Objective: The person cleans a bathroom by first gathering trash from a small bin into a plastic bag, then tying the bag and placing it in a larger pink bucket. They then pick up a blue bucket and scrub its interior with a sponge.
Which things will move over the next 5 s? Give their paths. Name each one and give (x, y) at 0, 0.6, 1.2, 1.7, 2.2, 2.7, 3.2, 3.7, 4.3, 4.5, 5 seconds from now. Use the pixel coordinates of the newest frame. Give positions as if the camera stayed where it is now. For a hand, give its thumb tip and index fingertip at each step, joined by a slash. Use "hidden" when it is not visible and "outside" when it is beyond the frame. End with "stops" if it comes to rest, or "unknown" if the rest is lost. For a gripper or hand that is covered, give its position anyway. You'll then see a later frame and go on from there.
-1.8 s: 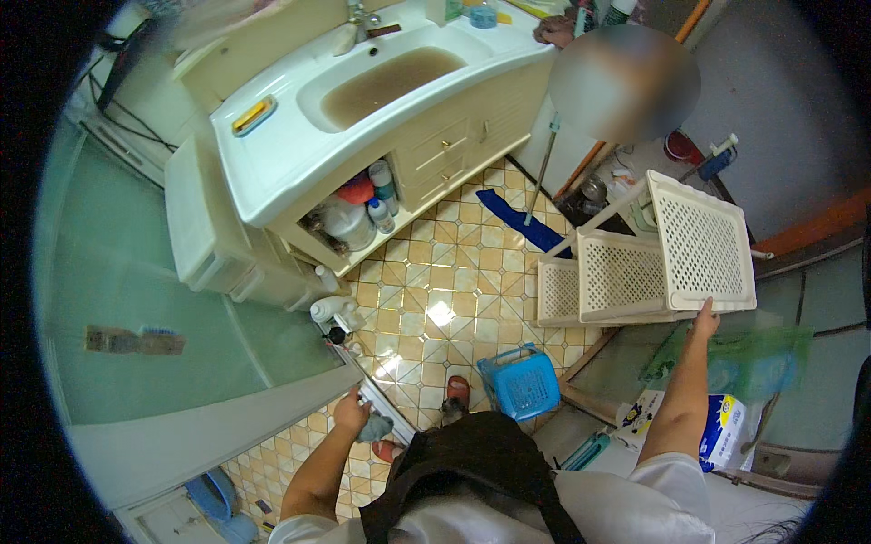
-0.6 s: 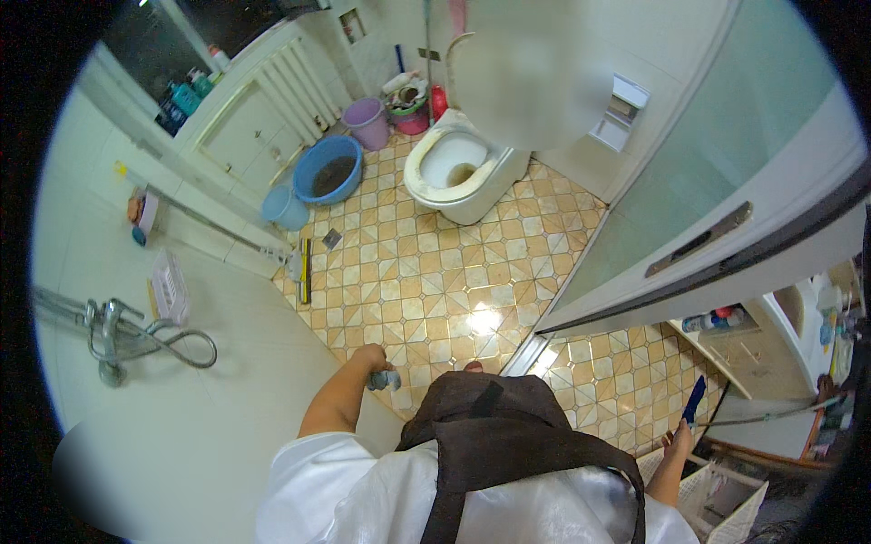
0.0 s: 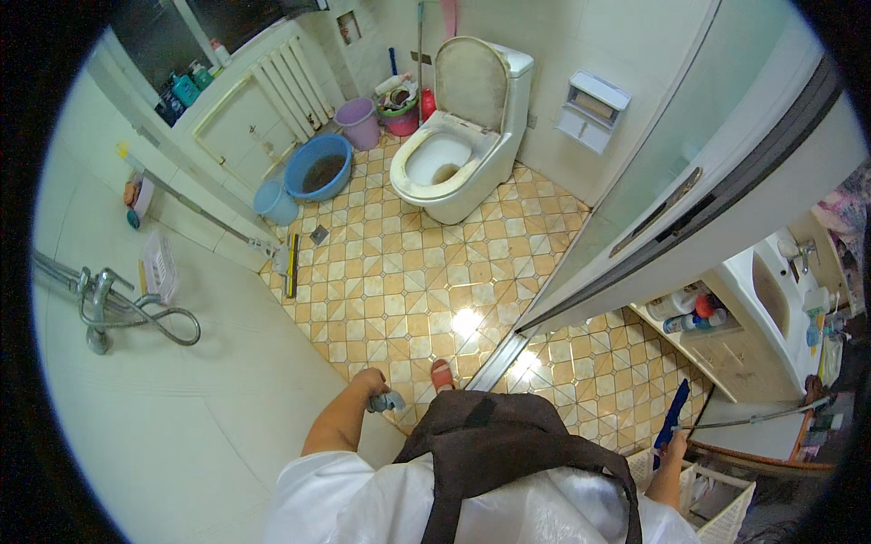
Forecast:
grey cleaning cloth: (386, 403) (342, 353) (334, 363) (320, 359) (279, 255) (282, 243) (273, 210) (273, 205) (310, 154) (315, 148) (344, 145)
floor squeegee with metal pole and teal ends: (419, 57) (419, 57) (419, 57) (419, 57) (419, 57) (419, 57) (419, 57) (419, 57) (419, 57) (410, 50) (459, 76)
left hand: (388, 393)/(381, 384) (348, 344)/(342, 337) (333, 353)/(327, 351) (315, 348)/(311, 352) (275, 244)/(276, 251) (276, 241)/(276, 242) (269, 208)/(272, 209) (271, 204)/(272, 205) (303, 149)/(305, 152) (313, 143)/(314, 146) (348, 136)/(345, 142)
right hand: (678, 430)/(674, 434) (615, 401)/(617, 405) (553, 351)/(557, 352) (493, 304)/(497, 312) (431, 244)/(437, 250) (400, 172)/(405, 180) (379, 165)/(384, 168) (376, 146)/(382, 151) (401, 101)/(410, 104) (423, 74)/(433, 71) (450, 87)/(454, 89)

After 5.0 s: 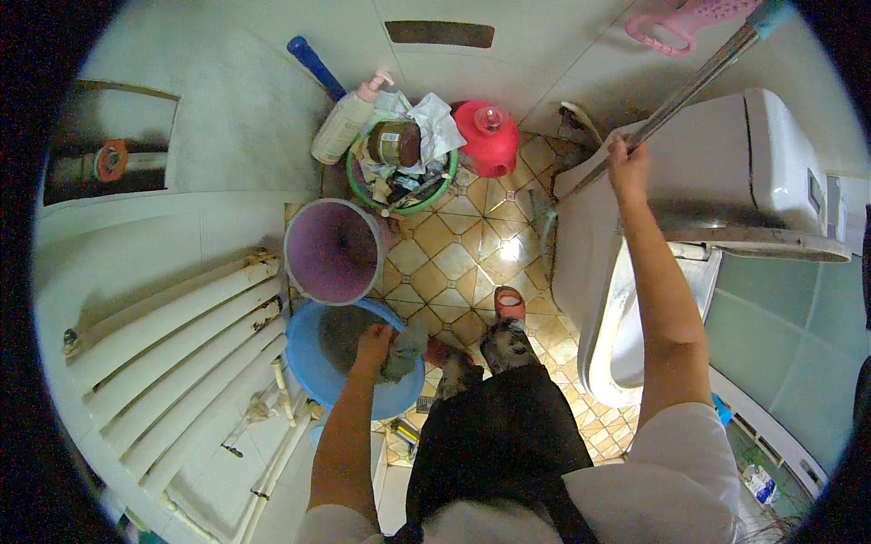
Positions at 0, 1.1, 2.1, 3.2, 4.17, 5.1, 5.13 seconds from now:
grey cleaning cloth: (404, 351) (352, 307) (408, 321) (441, 364) (411, 369) (425, 366) (425, 366)
floor squeegee with metal pole and teal ends: (653, 122) (627, 132) (627, 132) (627, 132) (567, 118) (633, 145) (632, 143)
pink trash bin with green hinged rim: (401, 163) (401, 163) (471, 266) (464, 294) stops
blue plastic bag of trash: (403, 154) (403, 154) (469, 256) (462, 290) stops
left hand: (389, 327)/(386, 332) (328, 303)/(337, 299) (399, 294)/(397, 296) (439, 336)/(428, 334) (403, 354)/(398, 344) (416, 352)/(411, 344) (416, 353)/(411, 345)
right hand: (613, 137)/(618, 139) (459, 196)/(468, 191) (514, 286)/(515, 282) (490, 334)/(504, 325) (523, 185)/(543, 171) (595, 167)/(602, 176) (591, 166)/(599, 174)

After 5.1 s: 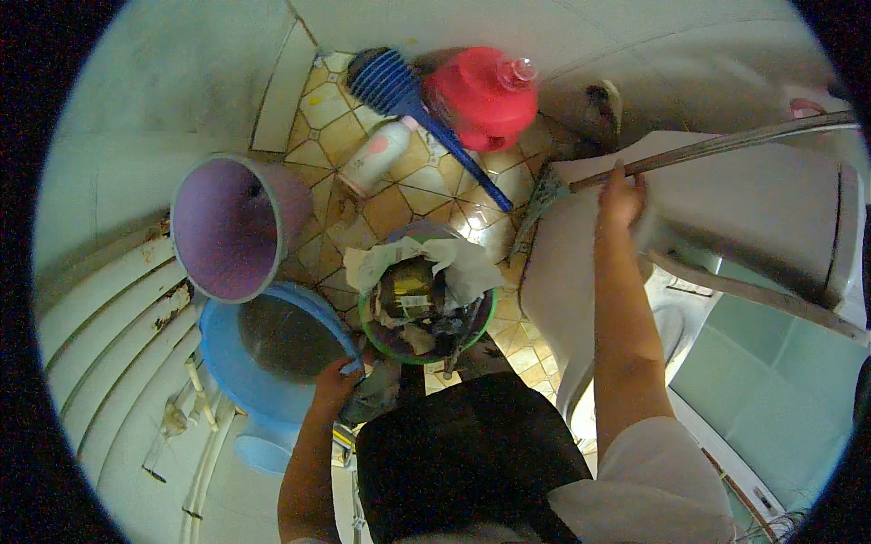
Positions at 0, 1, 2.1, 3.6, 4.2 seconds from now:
grey cleaning cloth: (372, 389) (376, 389) (370, 385) (392, 381) (410, 403)
floor squeegee with metal pole and teal ends: (676, 156) (659, 83) (552, 61) stops
blue toilet brush: (422, 120) (422, 120) (422, 114) (536, 234) (564, 233)
left hand: (361, 371)/(353, 358) (368, 371)/(358, 356) (352, 360)/(345, 345) (385, 355)/(370, 343) (395, 376)/(405, 377)
right hand: (615, 166)/(618, 178) (593, 103)/(612, 101) (489, 209)/(497, 185) (596, 260)/(594, 234) (420, 421)/(412, 377)

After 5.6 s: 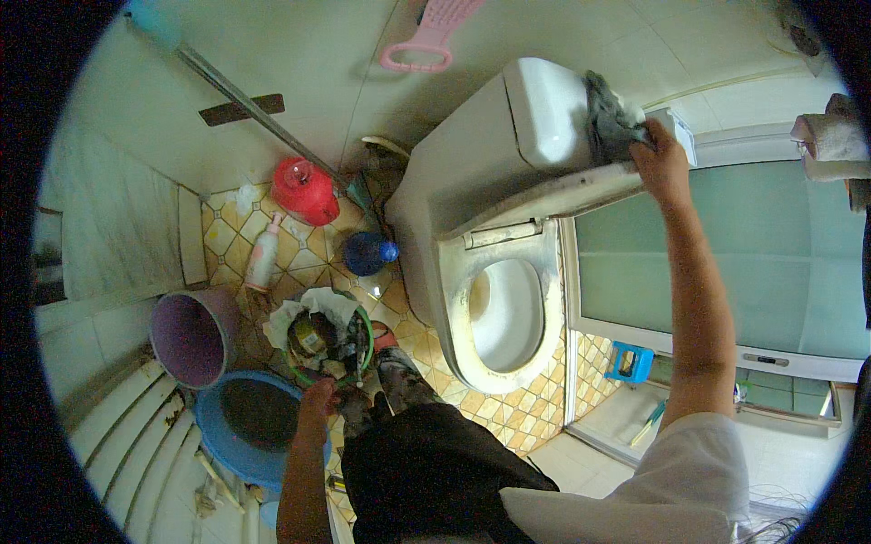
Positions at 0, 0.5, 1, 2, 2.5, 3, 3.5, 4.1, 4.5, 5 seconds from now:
grey cleaning cloth: (612, 122) (655, 207) (592, 105) (562, 125) stops
pink trash bin with green hinged rim: (328, 339) (328, 339) (328, 339) (335, 335) (333, 344) (332, 346) (323, 347) (296, 345) (316, 339) (316, 339)
white toilet lid: (551, 199) (541, 283) stops
left hand: (328, 387)/(330, 382) (319, 393)/(321, 391) (322, 389)/(322, 390) (298, 365)/(297, 365) (310, 376)/(298, 370) (309, 382)/(294, 375) (352, 385)/(342, 381) (246, 381)/(233, 376) (282, 364)/(270, 355) (301, 339)/(298, 341)
right hand: (633, 144)/(641, 126) (696, 215)/(695, 204) (598, 120)/(618, 100) (344, 300)/(347, 283) (344, 307)/(338, 290) (336, 300)/(335, 289) (328, 302)/(325, 290) (310, 295)/(310, 282) (325, 323)/(308, 315) (331, 290)/(334, 290)

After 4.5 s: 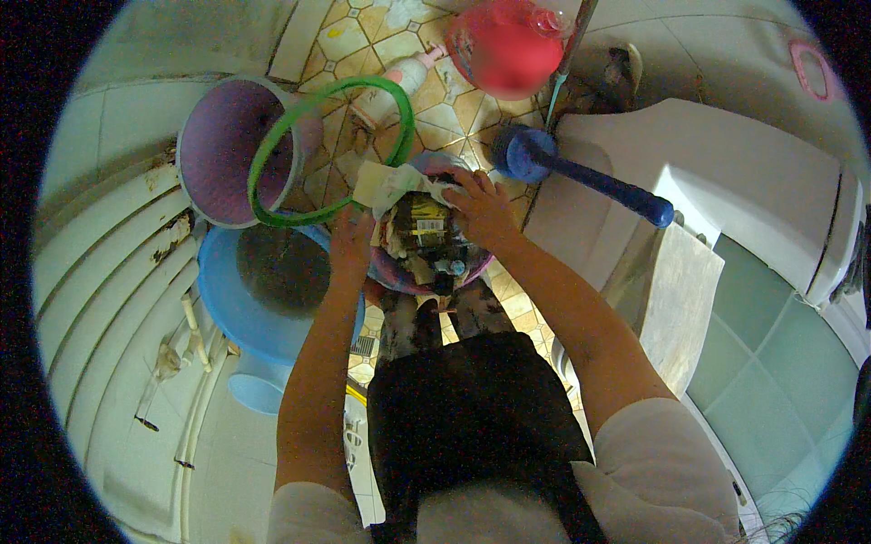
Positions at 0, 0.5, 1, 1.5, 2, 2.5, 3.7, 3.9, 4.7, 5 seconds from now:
pink trash bin with green hinged rim: (430, 231) (430, 231) (430, 231) (430, 231) (430, 231) (430, 231) (430, 231) (430, 231) (419, 268) (424, 267)
blue plastic bag of trash: (430, 224) (445, 219) (438, 228) (442, 232) (445, 234) (453, 241) (434, 324) (429, 312) (407, 329) (373, 369)
left hand: (367, 227)/(360, 210) (414, 212)/(408, 211) (402, 206)/(379, 197) (379, 229)/(370, 219) (389, 289)/(377, 275) (382, 291)/(377, 289) (361, 376)/(362, 373) (425, 364)/(416, 359) (398, 413)/(393, 409) (348, 471)/(344, 467)
right hand: (462, 212)/(448, 190) (480, 173)/(479, 174) (484, 211)/(487, 192) (507, 222)/(507, 205) (519, 251)/(528, 241) (533, 252)/(535, 241) (507, 364)/(494, 346) (460, 376)/(445, 363) (464, 264)/(471, 241) (458, 256)/(465, 239)

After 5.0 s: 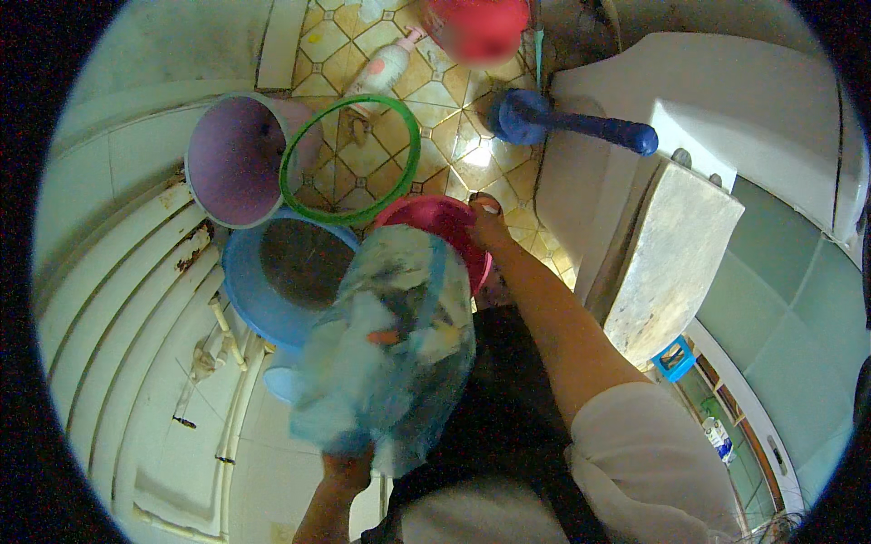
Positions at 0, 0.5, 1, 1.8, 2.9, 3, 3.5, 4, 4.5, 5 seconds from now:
pink trash bin with green hinged rim: (433, 242) (449, 248) (494, 347) (596, 443) (661, 381) (667, 366) (675, 329) stops
blue plastic bag of trash: (388, 347) (287, 399) (272, 380) (392, 420) hidden hidden hidden (578, 426) (548, 445) (528, 404)
left hand: (370, 449)/(366, 446) (264, 481)/(257, 467) (204, 464)/(197, 444) (314, 492)/(297, 457) (673, 348)/(666, 336) (673, 356)/(666, 344) (658, 390)/(651, 384) (612, 448)/(600, 441) (516, 461)/(508, 452) (509, 417)/(493, 420)
right hand: (466, 226)/(471, 210) (501, 222)/(504, 209) (568, 360)/(577, 348) (588, 481)/(594, 476) (647, 393)/(644, 393) (653, 378)/(649, 378) (663, 341)/(657, 339) (615, 357)/(615, 357) (587, 437)/(585, 412) (528, 415)/(523, 408)

